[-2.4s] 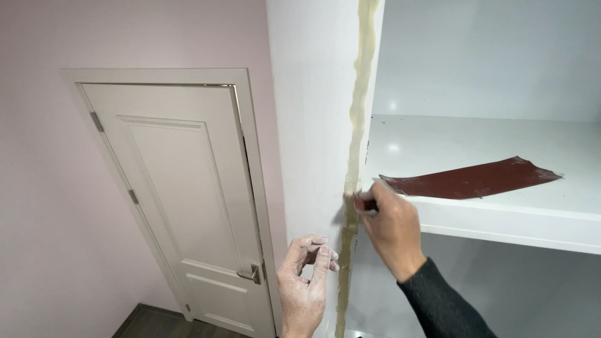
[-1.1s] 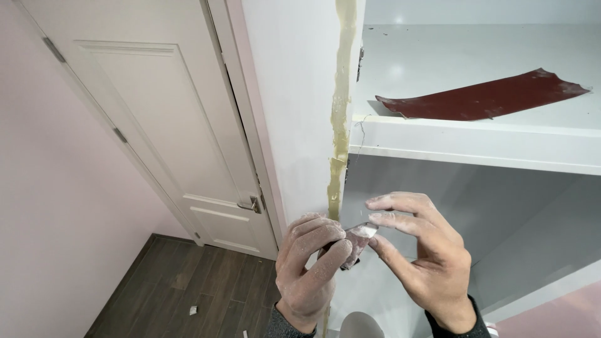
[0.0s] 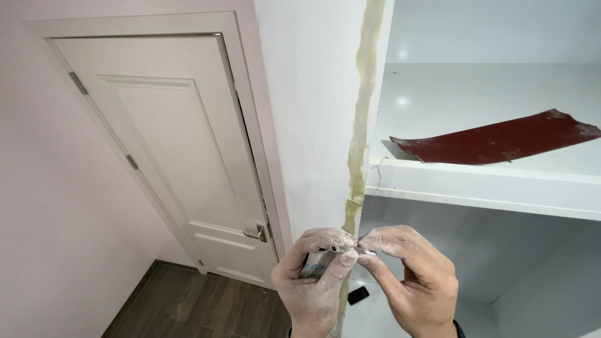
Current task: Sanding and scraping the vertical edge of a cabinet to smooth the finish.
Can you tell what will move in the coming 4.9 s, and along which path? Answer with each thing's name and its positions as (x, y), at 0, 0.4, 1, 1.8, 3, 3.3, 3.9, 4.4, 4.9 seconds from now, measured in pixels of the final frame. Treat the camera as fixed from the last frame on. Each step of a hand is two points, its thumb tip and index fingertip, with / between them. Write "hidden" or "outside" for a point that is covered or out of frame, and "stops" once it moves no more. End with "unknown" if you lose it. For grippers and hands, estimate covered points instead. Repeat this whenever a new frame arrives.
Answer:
small folded sandpaper piece: (329, 260) (327, 260) (334, 239) (349, 129) (343, 109) (347, 130) (349, 152) (344, 121) (350, 89)
left hand: (353, 251)/(339, 250) (343, 249)/(333, 250) (334, 230)/(330, 210) (363, 106)/(359, 112) (354, 94)/(355, 104) (361, 108)/(359, 116) (360, 121)/(355, 131) (358, 101)/(355, 110) (362, 71)/(361, 77)
right hand: (358, 255)/(364, 246) (359, 261)/(361, 258) (366, 226)/(364, 235) (447, 35)/(458, 55) (419, 81)/(429, 89) (416, 79)/(425, 76) (414, 76)/(421, 78) (417, 77)/(423, 80) (416, 89)/(419, 87)

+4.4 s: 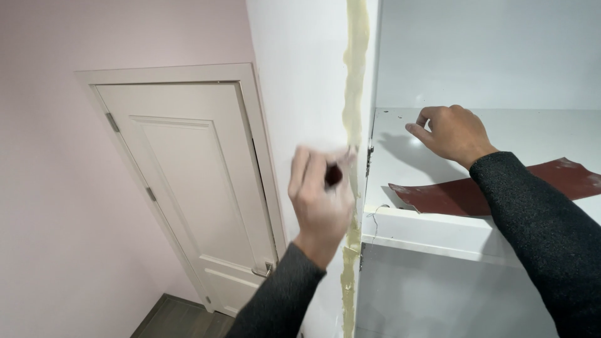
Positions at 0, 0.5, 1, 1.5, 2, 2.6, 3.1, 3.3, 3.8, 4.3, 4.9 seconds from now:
small folded sandpaper piece: (336, 173) (341, 144) (335, 207) (340, 149) (332, 143) (331, 176) (338, 136) (339, 210) (338, 158) (337, 160) (338, 178)
left hand: (350, 154)/(346, 163) (351, 128)/(350, 134) (347, 177)/(344, 186) (351, 140)/(347, 151) (346, 129)/(341, 136) (345, 154)/(341, 162) (354, 122)/(350, 129) (355, 180)/(349, 189) (356, 139)/(347, 150) (352, 137)/(345, 142) (353, 152)/(347, 157)
right hand: (416, 127)/(423, 129) (417, 138)/(421, 135) (417, 138)/(419, 134) (416, 139)/(418, 133) (416, 137)/(420, 134) (415, 137)/(417, 135) (413, 139)/(417, 137) (415, 139)/(418, 136) (407, 141)/(422, 142) stops

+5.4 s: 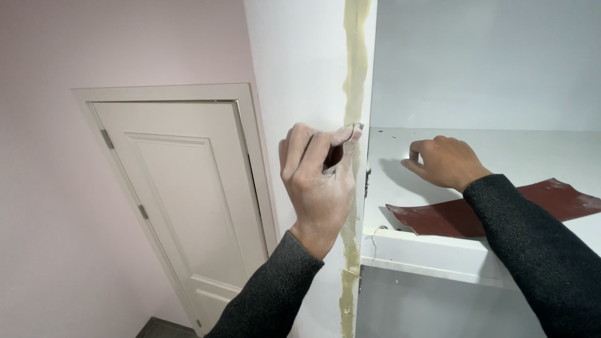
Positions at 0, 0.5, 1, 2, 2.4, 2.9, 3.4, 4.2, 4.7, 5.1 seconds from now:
small folded sandpaper piece: (337, 154) (335, 168) (334, 229) (330, 213) (332, 235) (337, 160) (326, 152) (327, 171) (329, 229) (334, 233)
left hand: (356, 138)/(348, 147) (353, 148)/(344, 160) (353, 195)/(345, 207) (346, 192)/(340, 204) (347, 208)/(340, 218) (347, 140)/(346, 151) (340, 137)/(337, 152) (339, 150)/(333, 170) (339, 191)/(330, 217) (344, 195)/(338, 215)
right hand: (405, 162)/(421, 165) (407, 163)/(422, 166) (407, 164)/(421, 166) (410, 166)/(417, 164) (402, 167)/(416, 168) (403, 169)/(417, 170) (405, 170)/(420, 173) (404, 175)/(421, 178) (403, 174)/(419, 177) (402, 175)/(417, 176)

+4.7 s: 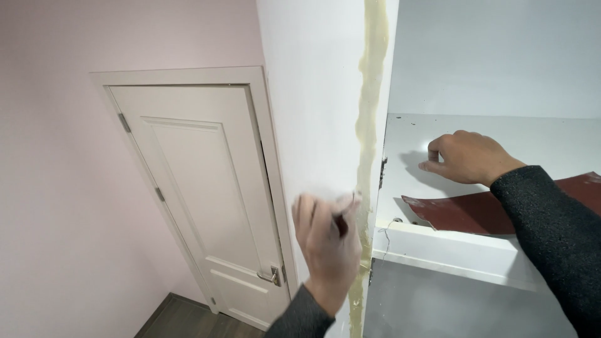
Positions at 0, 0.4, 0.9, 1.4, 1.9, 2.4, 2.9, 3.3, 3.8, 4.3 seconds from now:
small folded sandpaper piece: (342, 223) (347, 228) (348, 222) (324, 150) (341, 177) (338, 222) (341, 202) (341, 195) (333, 164) (334, 220)
left hand: (354, 184)/(344, 211) (359, 188)/(351, 210) (357, 188)/(352, 203) (349, 133)/(342, 151) (358, 150)/(351, 164) (353, 186)/(349, 200) (353, 175)/(347, 193) (355, 171)/(352, 188) (350, 143)/(343, 158) (353, 185)/(344, 205)

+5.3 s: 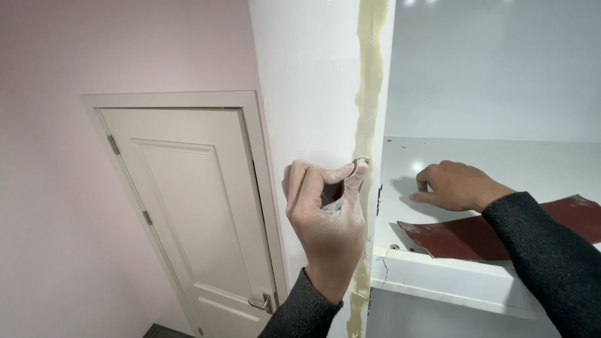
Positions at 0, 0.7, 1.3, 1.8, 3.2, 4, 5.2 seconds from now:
small folded sandpaper piece: (335, 192) (323, 205) (332, 261) (336, 236) (349, 262) (347, 213) (340, 148)
left hand: (362, 172)/(351, 189) (350, 185)/(342, 210) (353, 227)/(344, 246) (357, 210)/(348, 227) (363, 220)/(356, 234) (367, 176)/(357, 194) (360, 127)/(343, 154)

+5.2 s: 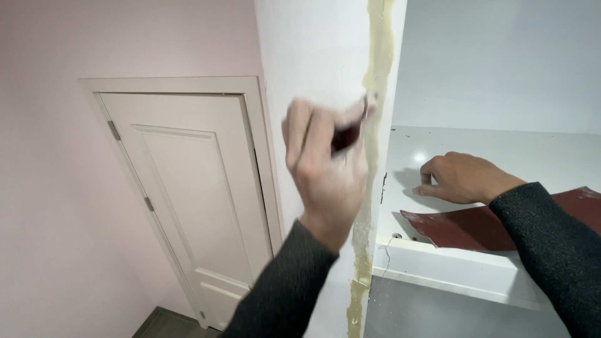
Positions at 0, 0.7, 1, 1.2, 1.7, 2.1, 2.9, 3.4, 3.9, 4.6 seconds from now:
small folded sandpaper piece: (347, 135) (353, 203) (353, 250) (348, 141) (291, 336) outside outside outside outside outside
left hand: (369, 114)/(351, 141) (372, 172)/(361, 192) (363, 198)/(345, 234) (372, 120)/(357, 148) (307, 312)/(298, 328) outside outside outside outside outside
right hand: (416, 191)/(432, 192) (416, 192)/(432, 194) (416, 192)/(432, 193) (416, 192)/(432, 193) (412, 171)/(426, 171) (437, 291)/(452, 301) outside outside outside outside

